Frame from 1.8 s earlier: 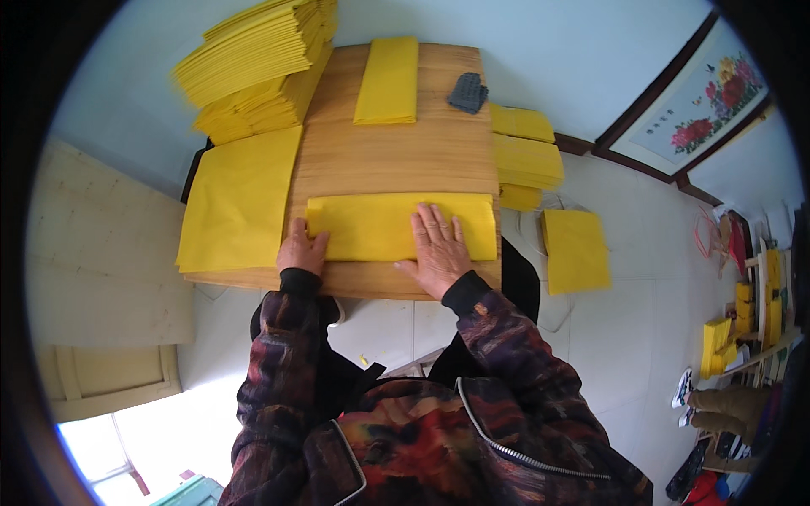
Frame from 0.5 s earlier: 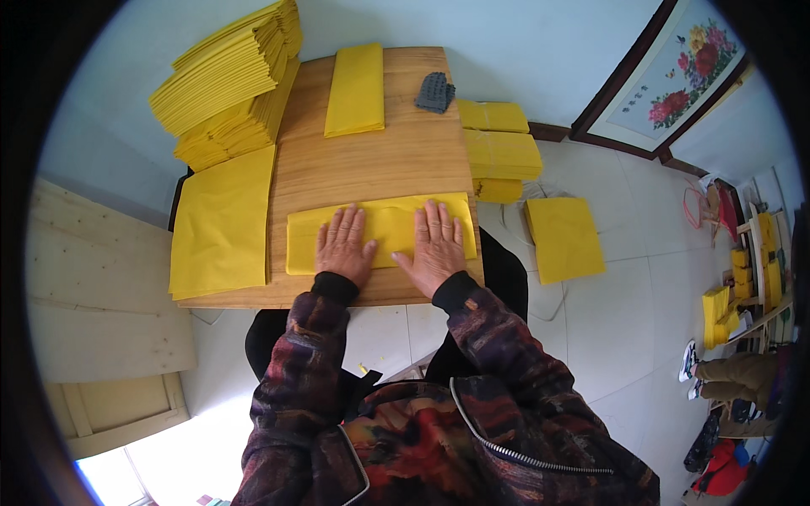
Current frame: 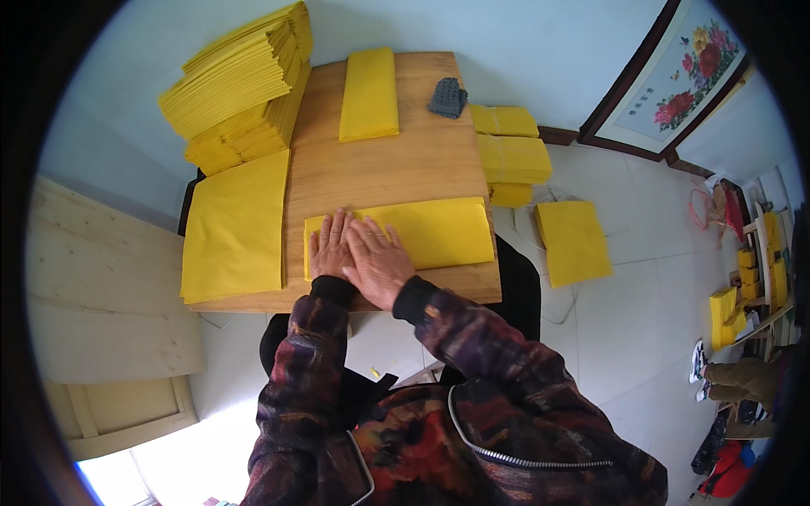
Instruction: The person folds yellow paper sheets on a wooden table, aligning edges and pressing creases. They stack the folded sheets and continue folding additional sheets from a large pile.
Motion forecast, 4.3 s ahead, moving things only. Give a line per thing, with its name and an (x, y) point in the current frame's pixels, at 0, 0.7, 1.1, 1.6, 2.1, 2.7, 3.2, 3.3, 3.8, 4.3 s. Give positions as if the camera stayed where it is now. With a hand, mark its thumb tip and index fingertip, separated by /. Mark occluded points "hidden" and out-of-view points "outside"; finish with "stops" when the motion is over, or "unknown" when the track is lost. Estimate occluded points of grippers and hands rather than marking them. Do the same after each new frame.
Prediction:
folded yellow paper sheet: (400, 237) (397, 237) (401, 236) (403, 237) (398, 244) (399, 249) (426, 270) (429, 273) (449, 275) (415, 163)
left hand: (362, 246)/(349, 215) (350, 242)/(331, 215) (352, 242)/(332, 216) (352, 241)/(329, 216) (360, 253)/(332, 229) (345, 270)/(316, 250) (356, 317)/(347, 315) (356, 314)/(351, 311) (413, 318)/(417, 304) (398, 207)/(399, 185)
right hand: (351, 267)/(360, 226) (446, 244)/(467, 203) (355, 247)/(358, 215) (458, 232)/(474, 197) (397, 258)/(402, 220) (476, 273)/(484, 253) (418, 328)/(413, 317) (424, 327)/(419, 319) (459, 319)/(456, 309) (445, 215)/(435, 201)

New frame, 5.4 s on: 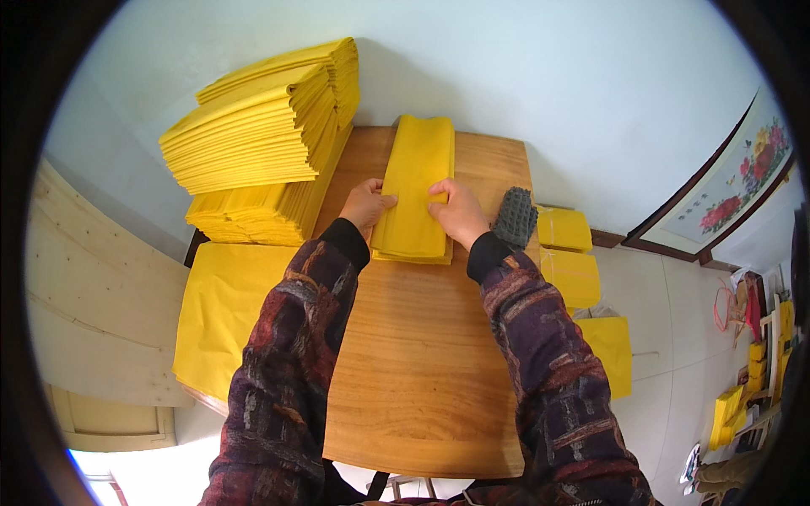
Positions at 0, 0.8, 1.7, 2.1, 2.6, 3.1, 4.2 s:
large yellow paper sheet: (225, 310) (225, 310) (225, 310) (225, 310) (225, 310) (225, 310) (236, 334)
left hand: (397, 196)/(393, 187) (397, 351)/(403, 327) (312, 462)/(309, 460) (310, 463)/(307, 462) (298, 457)/(293, 453) (267, 398)/(260, 379) (261, 398)/(258, 385)
right hand: (431, 204)/(434, 193) (436, 286)/(443, 263) (289, 388)/(288, 380) (289, 382)/(295, 380) (287, 378)/(296, 377) (315, 378)/(311, 361) (363, 372)/(360, 368)

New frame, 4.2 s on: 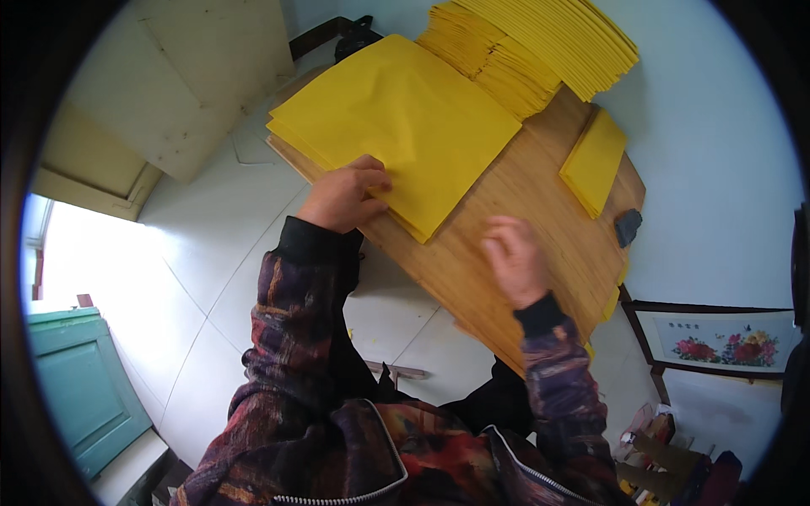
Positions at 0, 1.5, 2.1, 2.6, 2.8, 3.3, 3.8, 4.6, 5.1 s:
left hand: (380, 204)/(384, 190) (398, 195)/(401, 182) (393, 179)/(393, 174) (394, 174)/(399, 174) (396, 175)/(400, 175) (397, 183)/(403, 177) (394, 180)/(398, 180) (377, 177)/(385, 173) (391, 173)/(393, 171)
right hand: (497, 243)/(500, 238) (437, 206)/(441, 202) (436, 233)/(440, 226) (441, 224)/(446, 227) (442, 223)/(447, 225) (460, 183)/(467, 184) (436, 224)/(441, 223) (619, 240)/(623, 238) (626, 237)/(631, 238)

